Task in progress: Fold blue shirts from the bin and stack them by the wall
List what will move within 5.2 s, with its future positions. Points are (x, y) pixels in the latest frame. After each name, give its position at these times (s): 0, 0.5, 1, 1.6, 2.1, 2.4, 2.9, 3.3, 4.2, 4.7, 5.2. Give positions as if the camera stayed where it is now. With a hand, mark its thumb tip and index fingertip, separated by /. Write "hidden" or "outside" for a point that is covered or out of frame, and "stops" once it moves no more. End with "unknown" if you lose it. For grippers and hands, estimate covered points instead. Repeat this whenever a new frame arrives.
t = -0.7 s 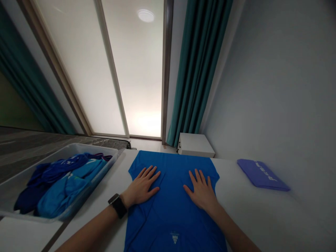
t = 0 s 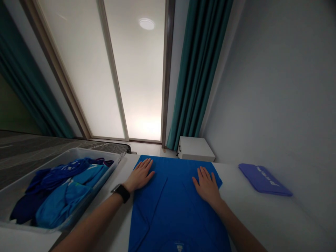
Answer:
left hand: (154, 172)/(153, 161) (153, 162)/(148, 155) (152, 162)/(148, 155) (151, 162)/(147, 155) (149, 164)/(146, 157) (149, 165)/(147, 158) (162, 199)/(167, 184) (161, 231)/(171, 202) outside/(183, 236) outside outside
right hand: (193, 177)/(198, 168) (196, 167)/(203, 162) (199, 166)/(206, 161) (201, 167)/(208, 163) (202, 169)/(207, 164) (203, 170)/(207, 165) (193, 191)/(194, 178) (187, 223)/(184, 200) (188, 242)/(182, 224) outside outside

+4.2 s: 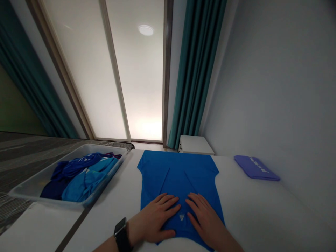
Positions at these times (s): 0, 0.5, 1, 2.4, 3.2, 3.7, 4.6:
blue T-shirt with white logo: (178, 185) (179, 186) (178, 186) (177, 177) stops
left hand: (174, 239)/(184, 207) (173, 250)/(170, 237) (158, 246)/(159, 242) (159, 179)/(161, 180) (145, 194)/(148, 189) (145, 192)/(148, 195) (142, 205)/(141, 211)
right hand: (189, 214)/(184, 201) (198, 227)/(196, 231) (216, 249)/(213, 245) (197, 182)/(196, 183) (217, 198)/(212, 191) (220, 206)/(212, 199) (220, 212)/(214, 213)

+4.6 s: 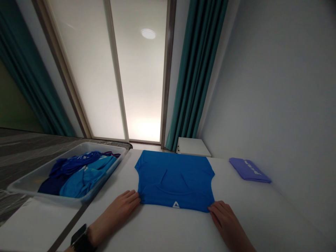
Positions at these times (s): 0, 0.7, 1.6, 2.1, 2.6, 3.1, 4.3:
blue T-shirt with white logo: (175, 178) (175, 184) (176, 186) (176, 193) (175, 192) (173, 188) (175, 184)
right hand: (213, 210)/(207, 211) (217, 225)/(213, 225) (194, 190)/(198, 179) (197, 203)/(201, 189) (197, 194)/(199, 183) (194, 172)/(197, 166) (194, 168)/(196, 162)

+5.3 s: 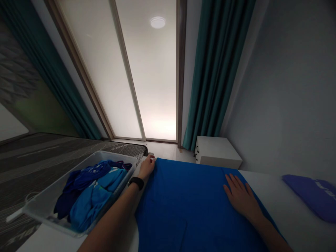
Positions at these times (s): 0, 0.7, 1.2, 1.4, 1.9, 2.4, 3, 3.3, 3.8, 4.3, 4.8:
blue T-shirt with white logo: (197, 209) (198, 208) (198, 206) (198, 207) (198, 206) (197, 206) (198, 199) (198, 197) (201, 196) stops
left hand: (154, 160)/(155, 158) (155, 159)/(155, 160) (158, 157)/(160, 156) (157, 159)/(160, 158) (161, 158)/(161, 159) (159, 160)/(161, 159) (158, 160)/(160, 158) (156, 156)/(159, 154) (152, 157)/(155, 155) (151, 168)/(154, 166) (152, 171)/(154, 167)

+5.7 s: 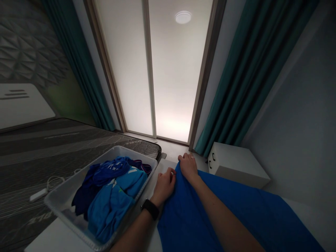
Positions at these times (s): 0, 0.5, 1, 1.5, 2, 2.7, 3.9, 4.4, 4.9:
blue T-shirt with white logo: (231, 217) (231, 219) (235, 229) (235, 229) (235, 229) (235, 229) (227, 239) (225, 234) (222, 226)
left hand: (173, 175)/(176, 174) (176, 178)/(179, 179) (173, 178)/(176, 177) (173, 171)/(173, 171) (177, 162)/(174, 165) (192, 182)/(189, 169) (183, 196)/(181, 183) (183, 200)/(180, 193) (173, 165)/(175, 163)
right hand: (183, 160)/(180, 160) (188, 161)/(187, 161) (187, 165)/(184, 160) (210, 190)/(207, 179) (257, 203)/(258, 191) (270, 208)/(272, 197) (291, 237)/(286, 220) (304, 240)/(305, 246) (291, 211)/(281, 200)

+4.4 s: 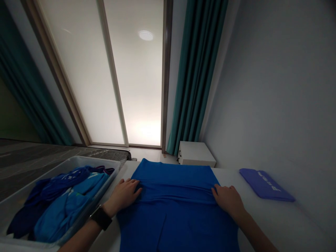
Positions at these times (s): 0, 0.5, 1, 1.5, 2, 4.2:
left hand: (141, 188)/(141, 184) (136, 164)/(138, 163) (142, 162)/(142, 162) (139, 159)/(140, 160) (140, 156)/(142, 156) (143, 159)/(141, 164)
right hand: (213, 188)/(216, 192) (213, 175)/(211, 171) (211, 171)/(209, 171) (212, 165)/(212, 167) (212, 162)/(212, 162) (211, 170)/(212, 175)

